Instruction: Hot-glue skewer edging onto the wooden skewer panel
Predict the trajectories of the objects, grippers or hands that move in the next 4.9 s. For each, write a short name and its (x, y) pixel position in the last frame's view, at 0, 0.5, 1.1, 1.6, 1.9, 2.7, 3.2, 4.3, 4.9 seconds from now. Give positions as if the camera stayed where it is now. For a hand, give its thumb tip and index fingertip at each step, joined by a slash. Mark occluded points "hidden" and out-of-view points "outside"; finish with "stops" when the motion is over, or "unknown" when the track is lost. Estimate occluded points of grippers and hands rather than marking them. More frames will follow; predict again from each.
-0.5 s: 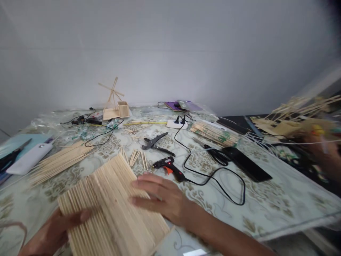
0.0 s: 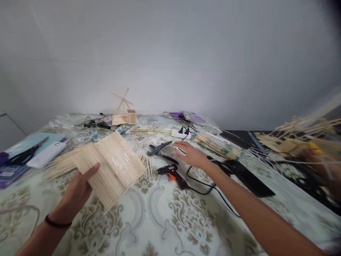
wooden skewer panel: (109, 168) (103, 127) (101, 123) (111, 129) (112, 132) (116, 116) (127, 141) (113, 115) (117, 117)
dark metal cutting pliers: (160, 150) (161, 149) (151, 136) (148, 144) (150, 142) (156, 130) (166, 125) (150, 134) (152, 137)
left hand: (104, 164)/(101, 156) (86, 119)/(92, 116) (85, 116)/(88, 113) (98, 119)/(100, 120) (97, 118)/(102, 120) (110, 126)/(103, 112) (93, 126)/(98, 125) (96, 126)/(92, 133) (98, 129)/(95, 134)
right hand: (174, 152)/(173, 146) (164, 149)/(163, 144) (146, 136)/(147, 128) (142, 142)/(144, 130) (143, 141)/(144, 134) (147, 131)/(143, 129) (154, 128)/(151, 126) (144, 136)/(138, 137) (142, 138)/(139, 138)

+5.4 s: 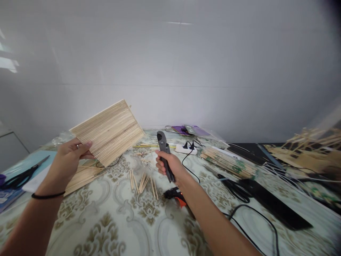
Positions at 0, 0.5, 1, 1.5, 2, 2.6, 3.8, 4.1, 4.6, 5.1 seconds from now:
wooden skewer panel: (108, 132) (110, 175) (138, 245) (136, 254) (136, 254) (136, 254) (136, 254) (136, 254) outside (129, 236)
dark metal cutting pliers: (165, 151) (172, 152) (173, 158) (189, 137) (199, 142) (185, 147) (167, 168) (167, 168) (169, 162) (151, 188)
left hand: (91, 140)/(92, 138) (102, 152)/(105, 151) (144, 208)/(145, 200) (88, 186)/(88, 177) (89, 183)/(88, 175) (144, 202)/(144, 192) (131, 225)/(123, 212) (127, 240)/(117, 227) (124, 228)/(117, 213) (125, 193)/(125, 189)
right hand: (151, 154)/(150, 153) (172, 156)/(174, 151) (175, 160)/(177, 155) (180, 144)/(182, 141) (185, 142)/(185, 140) (176, 149)/(177, 146) (154, 199)/(151, 196) (173, 173)/(173, 163) (173, 165)/(173, 159) (176, 180)/(159, 175)

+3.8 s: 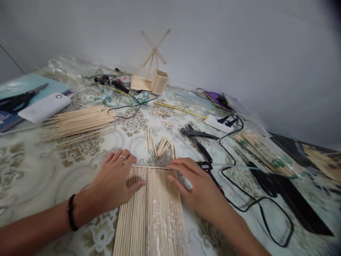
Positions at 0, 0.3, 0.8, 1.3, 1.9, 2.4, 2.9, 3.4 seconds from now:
wooden skewer panel: (151, 212) (151, 212) (150, 219) hidden outside hidden hidden hidden
dark metal cutting pliers: (196, 137) (196, 137) (203, 131) hidden hidden hidden hidden hidden
left hand: (145, 182)/(136, 168) (139, 193)/(128, 178) (139, 186)/(131, 170) (187, 180)/(176, 167) (210, 160)/(198, 158) unknown
right hand: (178, 167)/(172, 162) (197, 142)/(199, 132) (200, 134)/(202, 127) (263, 169)/(242, 156) (212, 175)/(201, 164) (274, 190)/(282, 167) (272, 247)/(286, 187) unknown

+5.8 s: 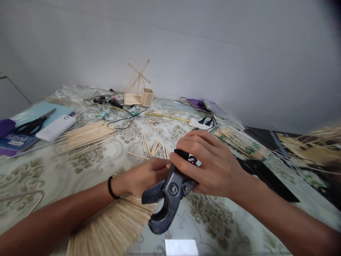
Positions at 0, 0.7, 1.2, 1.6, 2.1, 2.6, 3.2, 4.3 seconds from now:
wooden skewer panel: (115, 224) (112, 226) (109, 228) (131, 206) (152, 187) (149, 184) (144, 187) (150, 205)
dark metal cutting pliers: (174, 187) (173, 188) (172, 187) (171, 175) (224, 140) (226, 152) (206, 140) (180, 134)
left hand: (179, 185)/(180, 177) (181, 177)/(174, 180) (182, 188)/(162, 188) unknown
right hand: (179, 160)/(169, 160) (169, 160)/(173, 166) (170, 160)/(176, 166) (171, 151)/(165, 151) (216, 141)/(226, 148) (212, 149)/(218, 168) (194, 140)/(188, 144) (176, 133)/(176, 132)

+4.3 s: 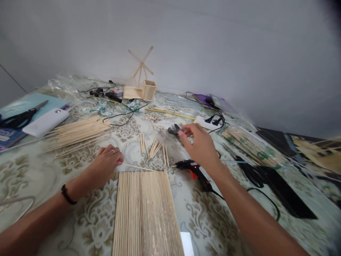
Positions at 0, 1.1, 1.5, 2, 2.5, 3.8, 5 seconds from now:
wooden skewer panel: (147, 213) (147, 213) (147, 213) (147, 213) (144, 220) (139, 223) (139, 223)
left hand: (119, 160)/(120, 166) (129, 184)/(131, 175) (130, 181)/(132, 177) (134, 201)/(140, 183) (132, 207)/(141, 186) (124, 166)/(123, 171) (131, 207)/(140, 198)
right hand: (178, 134)/(177, 132) (167, 185)/(160, 172) (170, 185)/(161, 174) (173, 187)/(158, 175) (162, 183)/(156, 183) (160, 176)/(152, 178) (153, 164)/(151, 166)

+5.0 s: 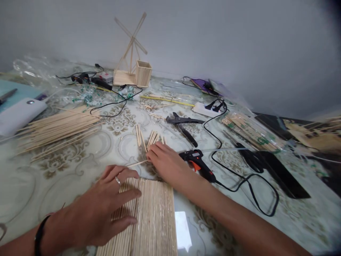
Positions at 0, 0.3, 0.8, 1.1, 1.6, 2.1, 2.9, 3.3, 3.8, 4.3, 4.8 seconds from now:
single long wooden skewer: (136, 164) (144, 173) (145, 177) (145, 178) (139, 170) (138, 170) (141, 169) (140, 170) stops
left hand: (129, 209)/(139, 199) (130, 206)/(134, 196) (130, 206)/(137, 172) (129, 207)/(132, 175) (122, 181)/(118, 169) (129, 185)/(115, 171) (130, 180)/(125, 170) (132, 180)/(123, 171) (127, 180)/(132, 170) (128, 183)/(140, 166) (131, 197)/(145, 182)
right hand: (152, 158)/(149, 161) (162, 171)/(160, 177) (166, 180)/(161, 183) (170, 191)/(165, 184) (163, 176)/(157, 176) (164, 177)/(156, 172) (167, 176)/(158, 171) (166, 177)/(157, 175) (167, 176)/(154, 172) (171, 182)/(150, 172) (167, 176)/(155, 171)

